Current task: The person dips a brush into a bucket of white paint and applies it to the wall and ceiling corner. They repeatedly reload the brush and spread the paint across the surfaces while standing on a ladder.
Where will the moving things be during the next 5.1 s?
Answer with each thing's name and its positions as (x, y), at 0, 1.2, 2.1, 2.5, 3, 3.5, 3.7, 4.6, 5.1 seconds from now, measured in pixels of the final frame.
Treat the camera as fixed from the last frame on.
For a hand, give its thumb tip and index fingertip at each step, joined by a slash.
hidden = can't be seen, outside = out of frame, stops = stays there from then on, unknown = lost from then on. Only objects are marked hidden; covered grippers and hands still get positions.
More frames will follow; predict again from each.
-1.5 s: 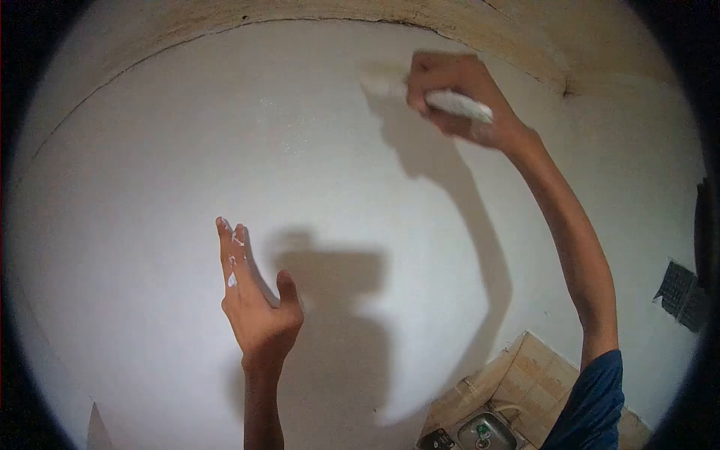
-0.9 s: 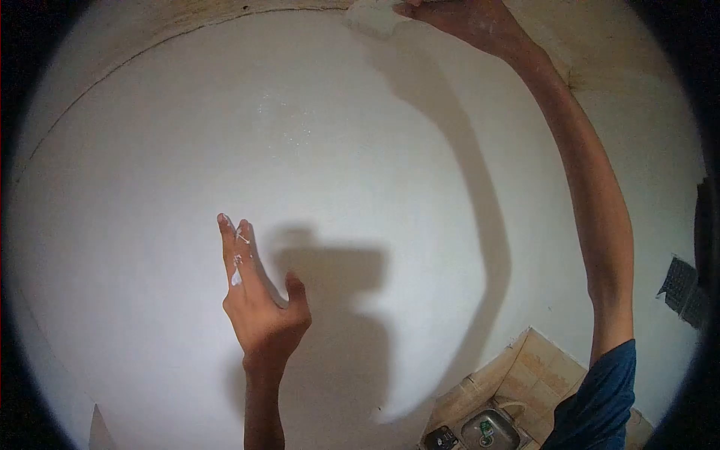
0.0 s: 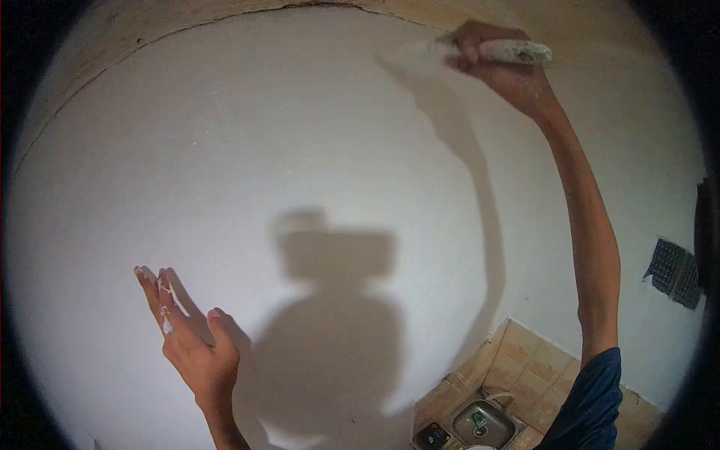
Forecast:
white paintbrush: (461, 51) (455, 34) (509, 28) (503, 46) (497, 80) (489, 117) (469, 65) (465, 23) (473, 81)
left hand: (206, 316)/(165, 270) (408, 332)/(392, 294) (401, 345)/(382, 304) (400, 345)/(374, 302) (396, 346)/(372, 301) (397, 347)/(375, 300) (396, 347)/(375, 299) (405, 346)/(382, 304) (403, 344)/(379, 304)
right hand: (451, 61)/(475, 63) (467, 66)/(474, 54) (494, 43)/(501, 40) (497, 60)/(507, 49) outside (491, 132)/(502, 113) (473, 90)/(484, 72) (464, 38)/(477, 32) (477, 106)/(480, 91)

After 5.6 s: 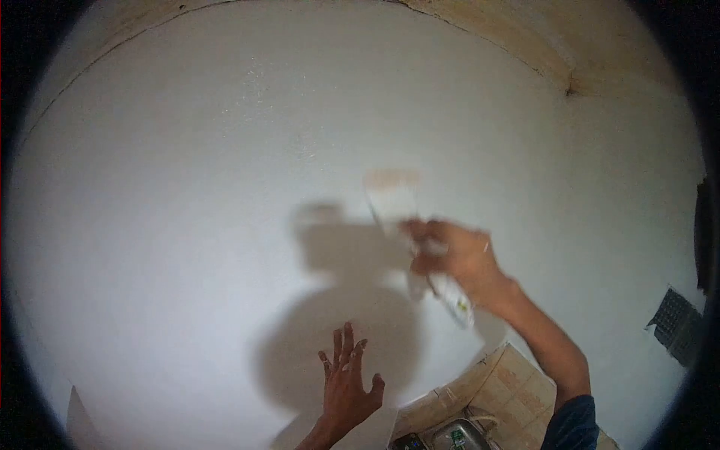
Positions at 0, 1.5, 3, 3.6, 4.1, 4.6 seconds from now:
white paintbrush: (417, 244) (468, 357) (511, 251) (542, 152) (503, 236) (485, 278)
left hand: (374, 376)/(362, 342) (364, 373)/(354, 347) (438, 363)/(431, 339) (436, 365)/(431, 340) (411, 378)/(406, 347) (454, 315)/(454, 294)
right hand: (422, 267)/(413, 262) (470, 371)/(469, 368) (510, 263)/(514, 258) (531, 166)/(538, 160) (496, 249)/(502, 245) (479, 294)/(483, 291)

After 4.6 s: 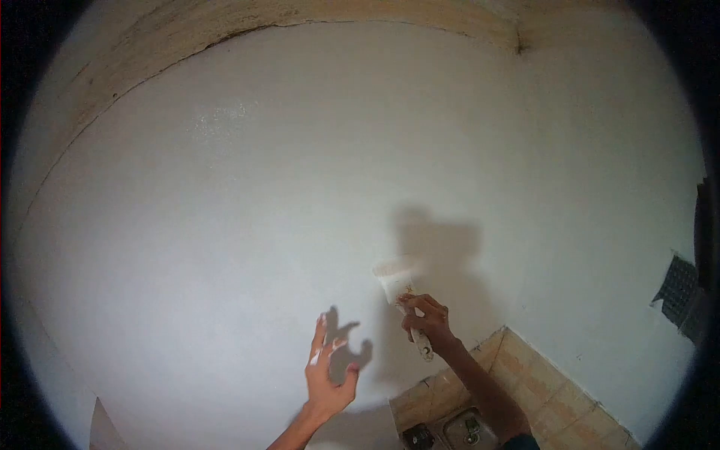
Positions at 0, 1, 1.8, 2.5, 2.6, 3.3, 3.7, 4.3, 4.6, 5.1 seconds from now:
white paintbrush: (408, 305) (467, 47) (489, 56) (495, 194) (486, 155) (485, 128) (498, 215) (500, 129) (497, 113) (470, 212)
left hand: (348, 364)/(342, 340) (318, 365)/(300, 337) (325, 359)/(297, 330) (323, 359)/(300, 331) (323, 357)/(300, 331) (315, 353)/(295, 327) (320, 355)/(300, 328) (322, 353)/(302, 326) (330, 352)/(307, 329) (329, 352)/(308, 329)
right hand: (402, 326)/(404, 324) (455, 54)/(463, 54) (473, 75)/(486, 74) (488, 203)/(501, 196) (483, 164)/(497, 155) (478, 128)/(492, 135) (491, 213)/(503, 215) (488, 139)/(507, 138) (486, 115)/(503, 118) (462, 219)/(477, 219)

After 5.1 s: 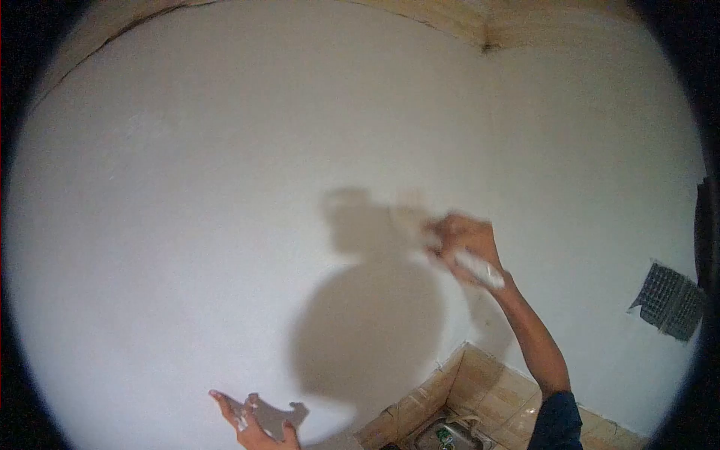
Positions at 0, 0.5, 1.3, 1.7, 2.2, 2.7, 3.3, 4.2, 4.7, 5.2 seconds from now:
white paintbrush: (443, 244) (344, 30) (368, 398) outside outside outside outside outside stops
left hand: (284, 421)/(253, 398) (234, 445)/(211, 423) (177, 408)/(142, 384) (207, 366)/(183, 351) (207, 374)/(186, 366) (260, 407)/(254, 396) (329, 423)/(331, 412) (326, 419)/(330, 416) (332, 421)/(332, 417) (339, 420)/(339, 416)
right hand: (432, 252)/(453, 252) (299, 62)/(331, 53) (362, 398)/(373, 397) (444, 447)/(449, 449) outside outside outside outside outside outside

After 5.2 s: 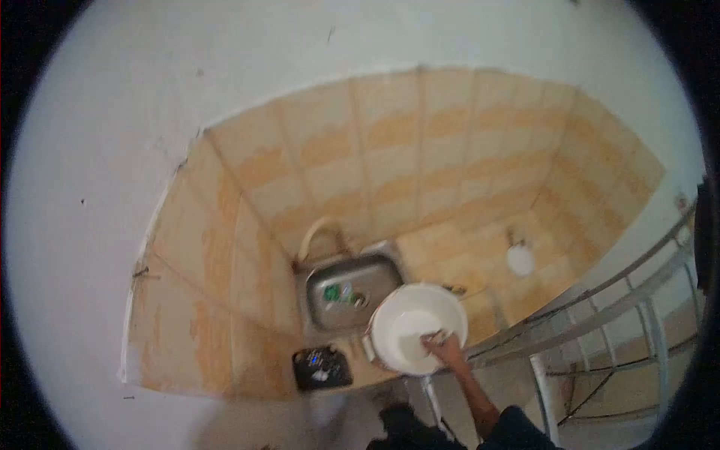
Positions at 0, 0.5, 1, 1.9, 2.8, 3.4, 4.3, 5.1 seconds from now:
white paintbrush: (430, 341) (416, 323) (432, 318) (444, 346) (441, 372) (447, 348) (443, 424) outside
paint bucket with wire handle: (417, 328) (417, 328) (417, 328) (417, 328) (417, 328) (422, 342) (394, 432) outside
left hand: (280, 449)/(268, 444) (350, 374)/(345, 364) (337, 409)/(334, 397) outside (370, 381)/(370, 373) (399, 322)/(400, 322) (407, 438)/(408, 439) outside
right hand: (424, 341)/(427, 341) (408, 324)/(411, 324) (428, 310)/(429, 316) (453, 338)/(449, 342) (436, 374)/(440, 373) (458, 339)/(452, 342) (454, 426)/(453, 424) outside

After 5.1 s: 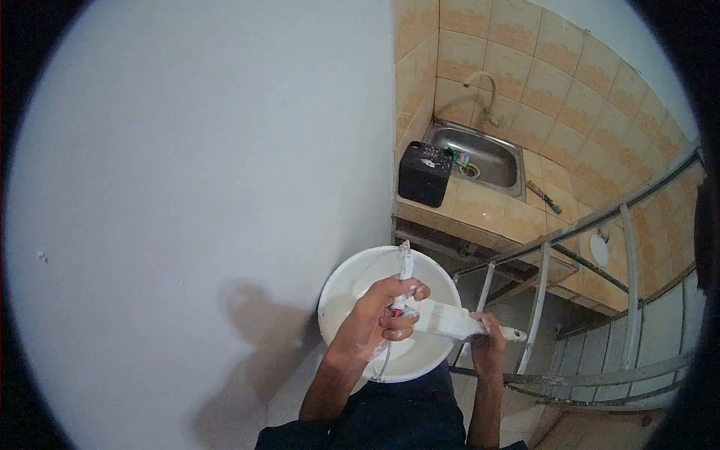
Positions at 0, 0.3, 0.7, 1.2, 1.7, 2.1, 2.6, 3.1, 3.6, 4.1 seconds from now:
white paintbrush: (468, 325) (458, 326) (462, 325) (454, 336) (463, 334) (460, 339) (445, 318) (384, 182) (374, 196) (402, 136)
paint bucket with wire handle: (389, 314) (388, 327) (377, 330) (367, 332) (371, 336) (372, 345) (373, 352) (373, 357) (386, 360) (385, 351)
left hand: (407, 276)/(420, 288) (379, 297)/(394, 309) (369, 304)/(384, 315) (363, 317)/(383, 324) (370, 322)/(384, 331) (367, 328)/(384, 340) (366, 344)/(379, 353) (363, 345)/(375, 353) (356, 349)/(372, 351) (357, 349)/(367, 355)
right hand: (488, 320)/(473, 314) (486, 318)/(468, 316) (482, 328)/(469, 321) (463, 347)/(459, 338) (476, 344)/(468, 335) (476, 345)/(469, 336) (464, 321)/(454, 315) (387, 174)/(378, 171) (385, 194)/(377, 191) (406, 135)/(398, 132)

